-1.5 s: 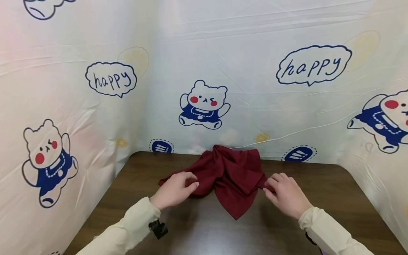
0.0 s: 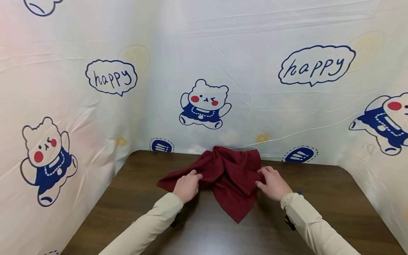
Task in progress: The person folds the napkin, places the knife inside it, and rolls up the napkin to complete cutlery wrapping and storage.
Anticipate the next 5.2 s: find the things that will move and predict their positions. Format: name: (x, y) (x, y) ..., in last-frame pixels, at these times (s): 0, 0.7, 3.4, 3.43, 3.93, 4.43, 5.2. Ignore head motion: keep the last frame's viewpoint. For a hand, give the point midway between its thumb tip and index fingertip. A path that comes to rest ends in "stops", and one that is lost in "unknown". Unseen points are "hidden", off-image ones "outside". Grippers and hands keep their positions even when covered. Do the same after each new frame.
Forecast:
dark red cloth napkin: (224, 178) (220, 193) (215, 209) (215, 209) (216, 210) (222, 208) (222, 208)
left hand: (193, 182) (180, 190) (153, 182) (154, 183) (184, 197) (173, 187) (176, 188)
right hand: (252, 178) (248, 170) (255, 219) (254, 218) (238, 205) (255, 210) (253, 205)

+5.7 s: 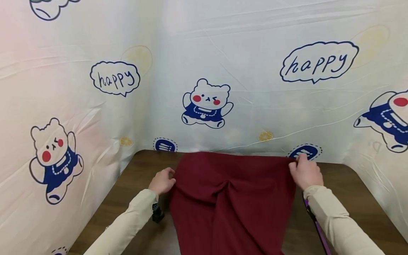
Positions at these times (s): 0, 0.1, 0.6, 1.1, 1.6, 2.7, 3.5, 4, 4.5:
dark red cloth napkin: (230, 199) (232, 199) (233, 200) (233, 200) (235, 202) (234, 203) (235, 205) stops
left hand: (169, 178) (170, 179) (172, 201) (165, 198) (177, 221) (158, 240) (160, 252) stops

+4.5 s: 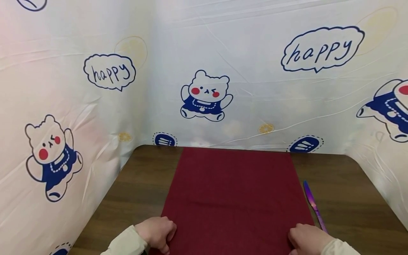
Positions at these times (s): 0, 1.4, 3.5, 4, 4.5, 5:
left hand: (161, 247) (181, 220) unknown
right hand: (291, 251) (270, 216) stops

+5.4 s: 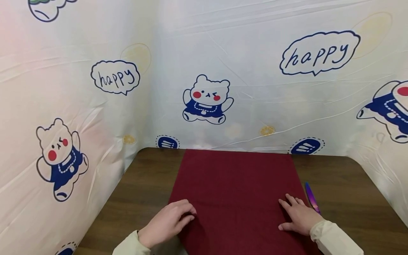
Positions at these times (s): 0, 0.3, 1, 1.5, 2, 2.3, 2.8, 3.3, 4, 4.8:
dark red cloth napkin: (238, 201) (238, 201) (239, 201) (239, 199) (241, 197) (242, 197) (244, 197) (245, 195) (247, 194) (250, 193)
left hand: (189, 218) (193, 215) (203, 208) (207, 205) (206, 205) (202, 219) (197, 231) (203, 233) (208, 231) (218, 227)
right hand: (273, 215) (274, 215) (252, 212) (222, 221) (221, 213) (223, 208) (230, 199) (240, 190) (249, 184) (260, 174)

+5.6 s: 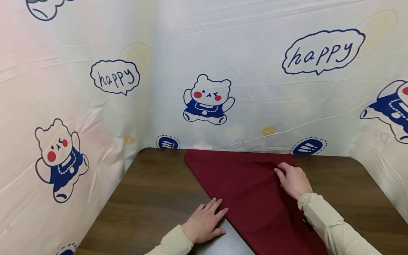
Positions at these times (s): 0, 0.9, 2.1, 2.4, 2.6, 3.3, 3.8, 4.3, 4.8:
dark red cloth napkin: (255, 193) (259, 191) (265, 185) stops
right hand: (270, 170) (278, 164) (288, 153) (290, 152) (290, 151) (288, 156) (285, 167) (286, 165) (283, 170)

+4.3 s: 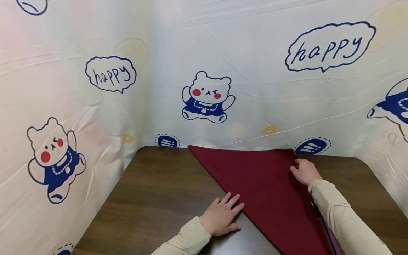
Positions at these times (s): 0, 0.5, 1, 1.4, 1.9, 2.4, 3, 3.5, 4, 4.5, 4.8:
dark red cloth napkin: (266, 186) (266, 186) (266, 187) (266, 187) (266, 187) (266, 187) (266, 187) (266, 187) (258, 191) (250, 197) (244, 201)
right hand: (288, 165) (284, 171) (281, 175) (273, 180) (251, 192) (250, 199) (256, 208) (255, 209) (249, 213) (243, 222) (240, 228)

